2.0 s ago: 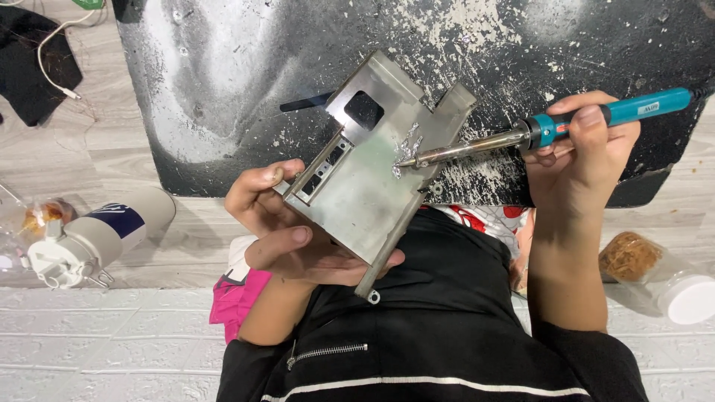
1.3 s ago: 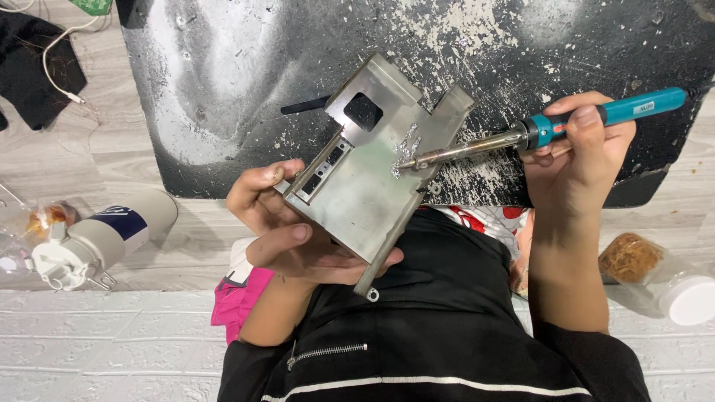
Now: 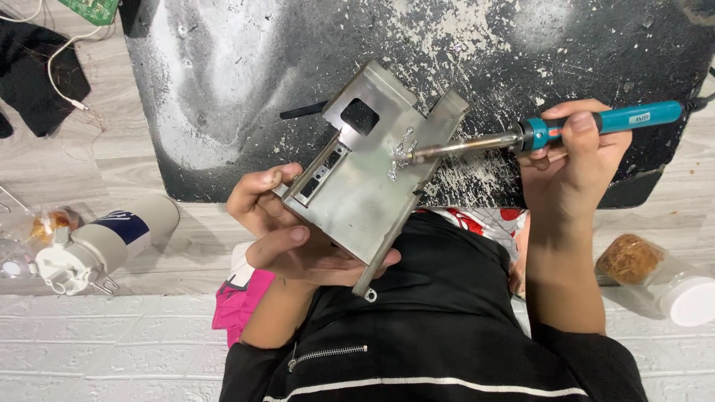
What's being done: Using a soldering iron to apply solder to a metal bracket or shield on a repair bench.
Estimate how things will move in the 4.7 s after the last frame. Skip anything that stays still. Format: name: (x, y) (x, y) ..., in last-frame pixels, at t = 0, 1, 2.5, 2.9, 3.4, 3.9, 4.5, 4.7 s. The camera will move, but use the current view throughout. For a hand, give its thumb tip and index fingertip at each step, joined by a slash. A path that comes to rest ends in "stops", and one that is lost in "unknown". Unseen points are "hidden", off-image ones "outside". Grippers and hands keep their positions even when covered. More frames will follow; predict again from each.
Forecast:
teal soldering iron: (534, 134) (549, 132) (558, 132) (556, 129) (554, 129) (555, 127) (580, 125) (603, 125)
gray metal bracket: (371, 176) (370, 174) (381, 177) (380, 177) (380, 177) (374, 175) (364, 136) (360, 130)
left hand: (393, 256)/(292, 231) (395, 252)/(295, 234) (416, 259)/(310, 251) (417, 260)/(311, 250) (413, 260)/(309, 249) (402, 250)/(296, 242) (337, 204)/(272, 168) (328, 195)/(282, 145)
right hand: (574, 112)/(552, 119) (594, 112)/(568, 122) (604, 114)/(576, 125) (601, 109)/(578, 122) (598, 110)/(571, 122) (600, 109)/(575, 121) (626, 110)/(599, 118) (655, 114)/(625, 120)

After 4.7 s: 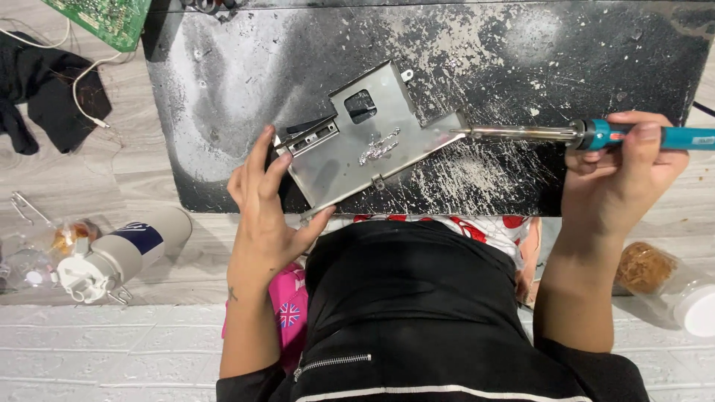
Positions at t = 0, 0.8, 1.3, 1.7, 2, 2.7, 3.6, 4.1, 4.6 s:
teal soldering iron: (595, 134) (626, 131) (609, 127) (609, 130) (608, 131) (606, 132) (602, 134) stops
black tweezers: (316, 123) (316, 123) (316, 123) (316, 123) (318, 124) (324, 118) (303, 84) (358, 125) (357, 127)
left hand: (334, 204)/(291, 158) (214, 33)/(216, 14) (246, 150)/(249, 128) (278, 131)/(289, 119) (282, 136)/(295, 124) (309, 129)/(302, 111) (270, 104)/(273, 91) (333, 130)/(330, 123) (335, 131)/(343, 119)
right hand: (643, 123)/(616, 129) (682, 124)/(648, 125) (656, 121)/(632, 122) (657, 121)/(632, 126) (658, 121)/(632, 128) (657, 122)/(635, 129) (652, 121)/(631, 130) stops

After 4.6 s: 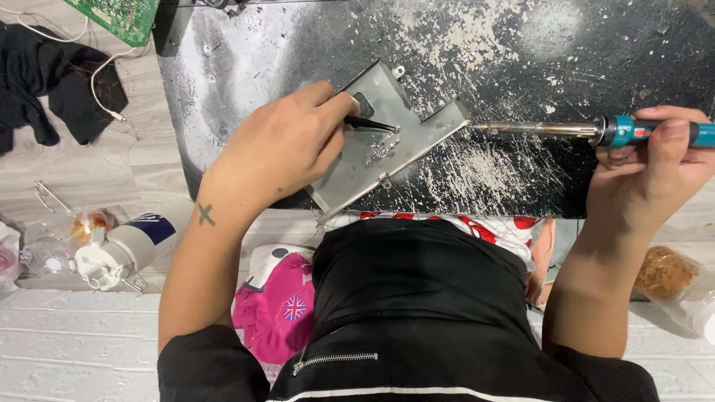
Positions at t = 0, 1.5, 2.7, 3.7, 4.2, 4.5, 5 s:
teal soldering iron: (617, 131) (595, 132) (559, 142) (518, 139) (506, 143) stops
left hand: (338, 126)/(347, 114) (326, 129)/(341, 114) (322, 127)/(342, 115) (323, 130)/(340, 116) (320, 125)/(337, 118) (323, 131)/(339, 121) (320, 131)/(334, 117)
right hand: (674, 119)/(647, 126) (647, 125)/(622, 124) (589, 132)/(578, 131) (535, 127)/(527, 123) (512, 130)/(518, 129) (511, 131)/(515, 127) (520, 132)/(520, 132)

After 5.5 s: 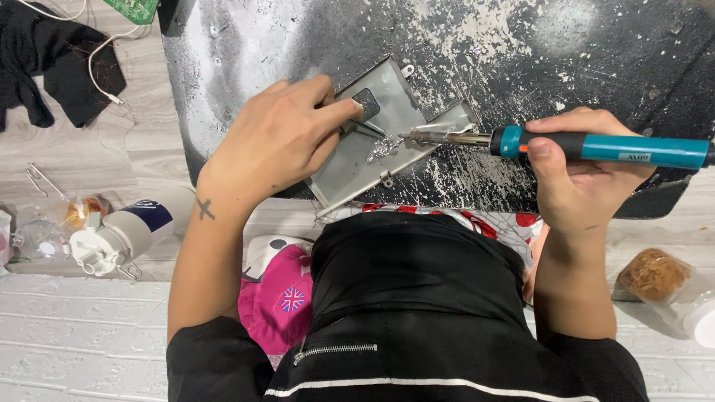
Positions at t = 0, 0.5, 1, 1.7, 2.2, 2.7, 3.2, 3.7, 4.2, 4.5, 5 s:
teal soldering iron: (525, 142) (524, 142) (525, 142) (525, 143) (522, 146) (516, 155) (517, 156) (516, 157) (516, 159) (511, 165) (509, 170)
black tweezers: (364, 125) (359, 130) (358, 131) (370, 131) (370, 133) (370, 139) (370, 128) (370, 134) (369, 128) (369, 136) (357, 112)
small lump of solder: hidden hidden hidden hidden hidden hidden hidden (394, 141) (394, 141) (394, 141) (389, 112)
left hand: (337, 122)/(346, 114) (328, 130)/(339, 121) (324, 132)/(343, 119) (348, 128)/(353, 119) (351, 128)/(351, 122) (328, 124)/(351, 130) (349, 121)/(348, 118) (352, 128)/(346, 128) (349, 125)/(346, 120) (347, 129)/(345, 130) (326, 111)/(321, 116)
right hand: (537, 132)/(539, 131) (537, 131)/(538, 129) (538, 131)/(537, 129) (537, 134)/(541, 131) (533, 137)/(534, 133) (522, 145)/(525, 141) (525, 147)/(525, 139) (522, 146)/(524, 142) (523, 152)/(527, 145) (516, 158)/(520, 148) (508, 160)/(516, 155)

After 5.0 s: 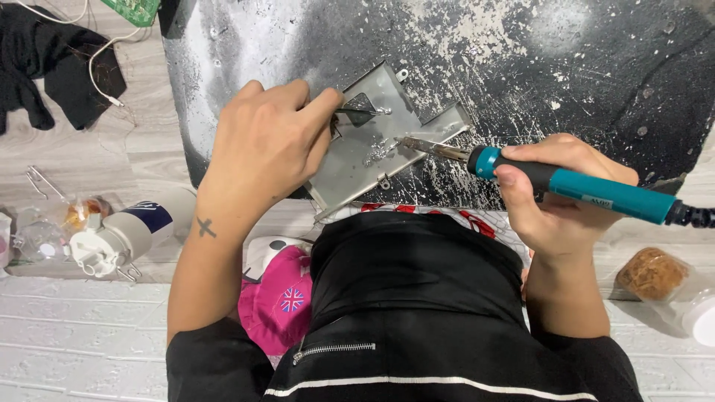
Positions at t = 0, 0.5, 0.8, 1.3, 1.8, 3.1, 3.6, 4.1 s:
teal soldering iron: (503, 166) (507, 165) (507, 165) (513, 173) (517, 173) (513, 151) (517, 153) (524, 154)
black tweezers: (353, 111) (361, 110) (367, 110) (432, 54) (445, 35) (354, 140) (359, 132) (360, 129)
left hand: (322, 109)/(318, 115) (341, 105)/(330, 111) (344, 102)/(333, 114) (403, 52)/(409, 47) (414, 38)/(414, 33) (337, 143)/(340, 135) (337, 129)/(344, 125) (341, 124)/(347, 124)
right hand: (502, 157)/(510, 152) (506, 159)/(516, 150) (508, 159)/(515, 151) (511, 169)/(520, 159) (517, 173)/(522, 159) (536, 146)/(535, 138) (542, 149)/(539, 143) (551, 148)/(547, 142)

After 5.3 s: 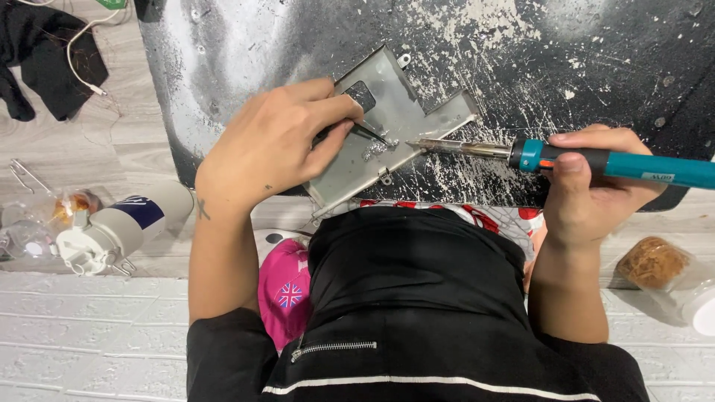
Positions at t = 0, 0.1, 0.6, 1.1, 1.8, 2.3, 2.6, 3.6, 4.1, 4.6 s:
teal soldering iron: (541, 156) (539, 158) (532, 176) (533, 178) (538, 180) (537, 175) stops
black tweezers: (364, 131) (363, 132) (358, 138) (350, 136) (468, 29) (380, 137) (378, 133) (378, 140) (359, 147) (359, 150)
left hand: (341, 121)/(351, 122) (340, 124)/(350, 121) (331, 128)/(346, 129) (330, 129)/(338, 127) (447, 23)/(432, 18) (358, 139)/(359, 124) (353, 135)/(355, 123) (352, 144)/(362, 129) (334, 150)/(355, 129) (337, 158)/(350, 141)
right hand: (569, 152)/(568, 143) (567, 154)/(565, 144) (549, 173)/(546, 162) (547, 172)/(545, 163) (548, 174)/(547, 166) (550, 170)/(550, 162) stops

